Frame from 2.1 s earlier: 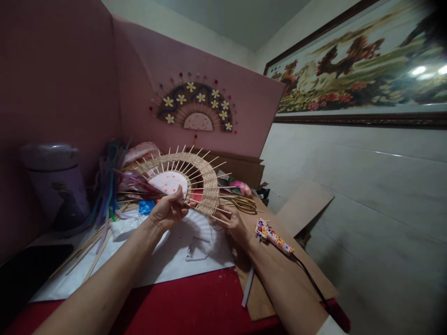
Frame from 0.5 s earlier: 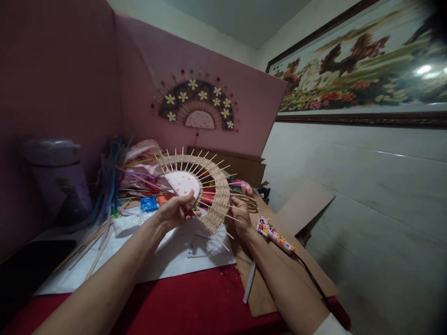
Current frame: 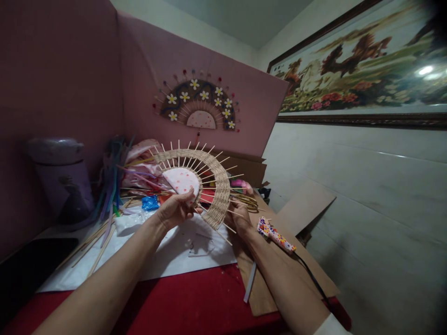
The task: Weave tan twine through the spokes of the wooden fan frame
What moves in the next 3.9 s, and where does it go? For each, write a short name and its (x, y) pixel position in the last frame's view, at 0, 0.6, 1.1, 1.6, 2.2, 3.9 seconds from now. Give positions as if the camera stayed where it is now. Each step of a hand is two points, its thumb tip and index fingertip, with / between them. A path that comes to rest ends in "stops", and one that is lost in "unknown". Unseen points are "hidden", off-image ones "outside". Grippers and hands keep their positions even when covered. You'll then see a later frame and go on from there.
twine-woven wooden fan frame with pink center: (192, 174) (193, 176) (193, 178) (194, 178) (199, 181) (200, 182)
right hand: (224, 203)/(221, 200) (229, 197)/(226, 203) (238, 195)/(234, 198) (244, 193)/(241, 193) (242, 193)/(238, 195) (237, 195)/(233, 198)

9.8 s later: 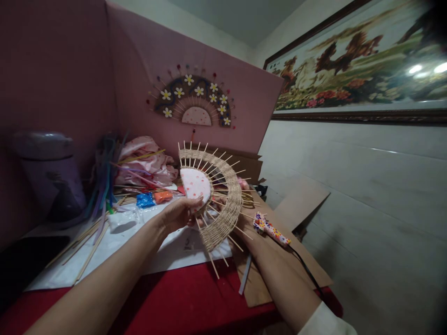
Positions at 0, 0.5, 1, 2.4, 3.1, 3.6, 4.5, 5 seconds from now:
twine-woven wooden fan frame with pink center: (207, 181) (203, 177) (199, 158) (224, 209) (217, 215) (217, 214) (214, 219) (212, 220)
left hand: (204, 200)/(205, 204) (200, 193)/(201, 200) (206, 170)/(213, 178) (180, 186)/(182, 183) (187, 186)/(184, 191) (186, 188)/(180, 192) (181, 184)/(185, 178) (182, 187)/(185, 178)

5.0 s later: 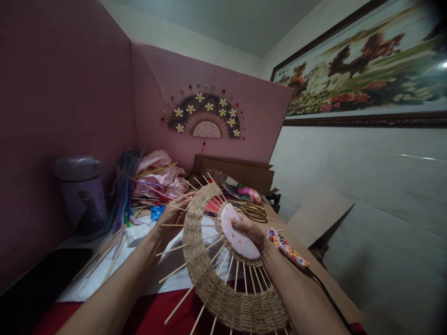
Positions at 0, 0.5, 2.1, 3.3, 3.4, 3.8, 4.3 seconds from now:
twine-woven wooden fan frame with pink center: (224, 237) (227, 233) (239, 220) (241, 215) stops
left hand: (194, 203)/(197, 193) (191, 202)/(195, 199) (192, 197)/(190, 205) (199, 203)/(197, 201) (197, 201)/(194, 200) (200, 209)/(199, 208) (206, 216)/(207, 214)
right hand: (231, 221)/(225, 216) (234, 215)/(229, 213) (247, 205)/(245, 198) (251, 202)/(250, 197) stops

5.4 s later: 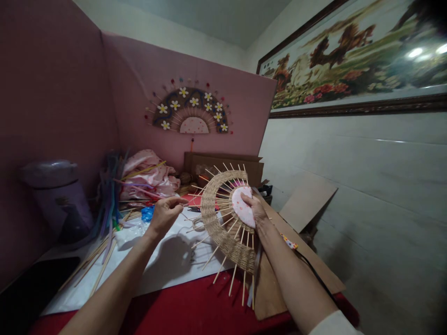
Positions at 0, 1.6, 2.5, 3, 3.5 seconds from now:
left hand: (183, 206)/(188, 203) (195, 202)/(189, 217) (200, 209)/(200, 214) (193, 208)/(196, 209) (203, 215)/(205, 216)
right hand: (241, 194)/(241, 189) (243, 193)/(244, 191) (245, 193)/(244, 192) (247, 192)/(248, 190) (249, 191)/(251, 189)

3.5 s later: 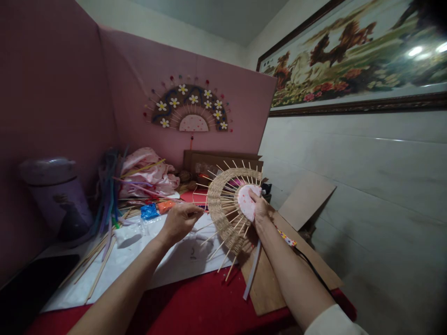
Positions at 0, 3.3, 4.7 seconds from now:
left hand: (202, 212)/(205, 213) (204, 212)/(198, 220) (205, 214)/(200, 222)
right hand: (249, 189)/(251, 187) (250, 195)/(254, 197) (246, 193)/(247, 194)

